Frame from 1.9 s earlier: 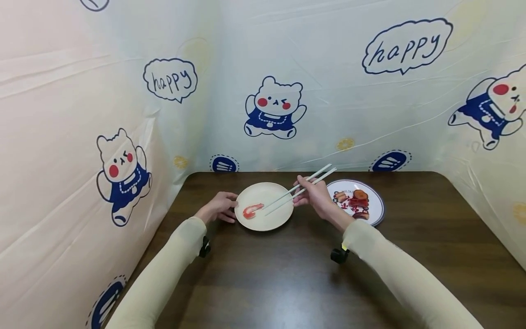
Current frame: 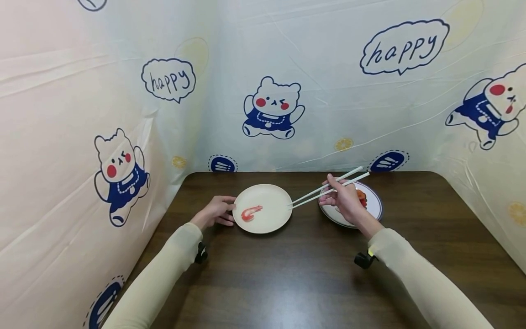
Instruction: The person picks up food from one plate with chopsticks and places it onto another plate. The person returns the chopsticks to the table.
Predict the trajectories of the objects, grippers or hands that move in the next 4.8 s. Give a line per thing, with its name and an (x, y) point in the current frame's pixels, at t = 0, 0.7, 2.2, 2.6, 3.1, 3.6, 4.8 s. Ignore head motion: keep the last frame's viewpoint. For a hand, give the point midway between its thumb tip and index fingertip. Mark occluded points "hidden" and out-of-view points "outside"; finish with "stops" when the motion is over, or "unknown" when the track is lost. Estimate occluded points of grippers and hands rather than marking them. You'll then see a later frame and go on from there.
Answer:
pale green chopsticks: (329, 188) (340, 188) (382, 191) (388, 192) (397, 194) (404, 197) (402, 198)
right hand: (319, 179) (331, 180) (370, 183) (379, 183) (388, 185) (393, 189) (390, 190)

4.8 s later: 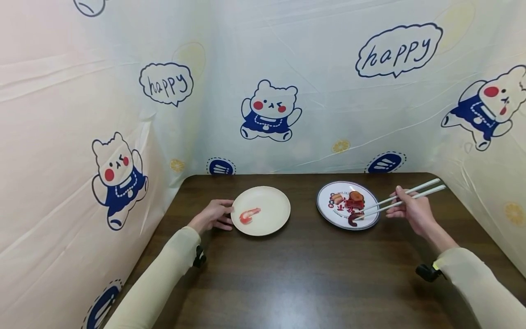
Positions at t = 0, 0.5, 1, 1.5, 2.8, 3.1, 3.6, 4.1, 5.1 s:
pale green chopsticks: (399, 199) (393, 199) (388, 195) (388, 196) (389, 187) (393, 186) (391, 183) (387, 179) (372, 175)
dark curved octopus tentacle: (353, 218) (349, 216) (348, 216) (349, 216) (352, 207) (357, 206) (357, 204) (355, 202) (339, 196)
right hand: (387, 192) (381, 191) (377, 188) (377, 188) (382, 180) (385, 178) (382, 176) (377, 172) (362, 168)

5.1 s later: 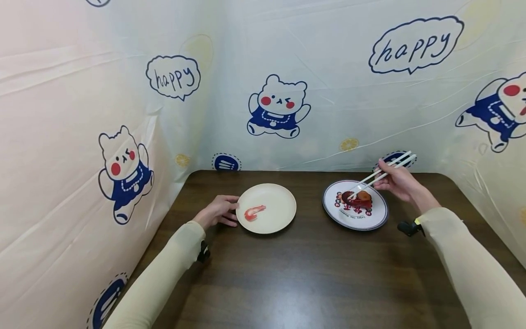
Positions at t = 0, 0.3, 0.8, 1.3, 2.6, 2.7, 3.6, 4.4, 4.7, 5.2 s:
pale green chopsticks: (381, 175) (377, 173) (365, 173) (351, 175) (329, 179) (328, 179) (313, 183) (302, 188) (298, 189) (295, 192)
dark curved octopus tentacle: (347, 196) (341, 195) (331, 195) (322, 197) (301, 202) (299, 201) (283, 209) (272, 212) (268, 214) (265, 214)
right hand: (371, 167) (365, 166) (355, 166) (344, 167) (322, 172) (319, 172) (302, 177) (292, 181) (287, 182) (284, 183)

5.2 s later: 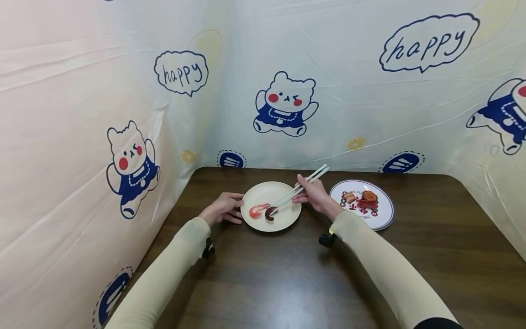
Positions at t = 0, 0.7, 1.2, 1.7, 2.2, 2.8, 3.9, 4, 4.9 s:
pale green chopsticks: (300, 190) (298, 190) (299, 188) (306, 184) (310, 180) (316, 181) (326, 184) (327, 184) (336, 186)
right hand: (289, 181) (288, 182) (290, 180) (296, 176) (300, 172) (306, 173) (316, 175) (316, 176) (327, 177)

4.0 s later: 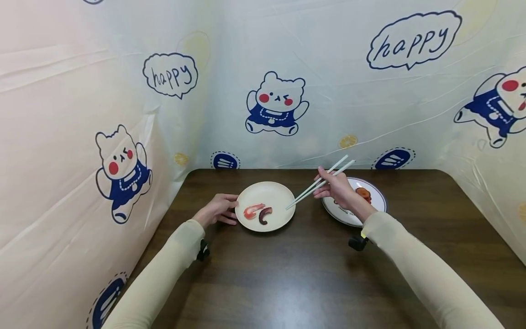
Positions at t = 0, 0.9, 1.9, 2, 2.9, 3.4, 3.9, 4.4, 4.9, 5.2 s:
pale green chopsticks: (320, 182) (328, 184) (344, 186) (347, 185) (365, 186) (375, 186) (389, 188) (403, 189) stops
right hand: (309, 174) (319, 175) (335, 177) (337, 177) (355, 177) (365, 178) (381, 180) (395, 180) stops

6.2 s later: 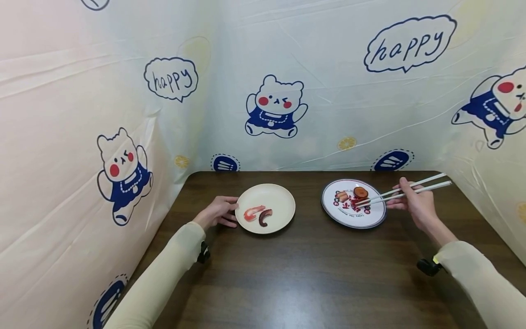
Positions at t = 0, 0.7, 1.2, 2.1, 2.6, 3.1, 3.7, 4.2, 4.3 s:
pale green chopsticks: (402, 191) (402, 193) (402, 190) (395, 184) (394, 183) (391, 179) (385, 175) (378, 175) (375, 174)
red crayfish-like food piece: (359, 202) (359, 202) (359, 200) (355, 196) (355, 196) (355, 194) (350, 190) (343, 192) (341, 192)
right hand: (392, 184) (391, 185) (393, 182) (387, 175) (387, 174) (385, 170) (379, 167) (370, 167) (369, 166)

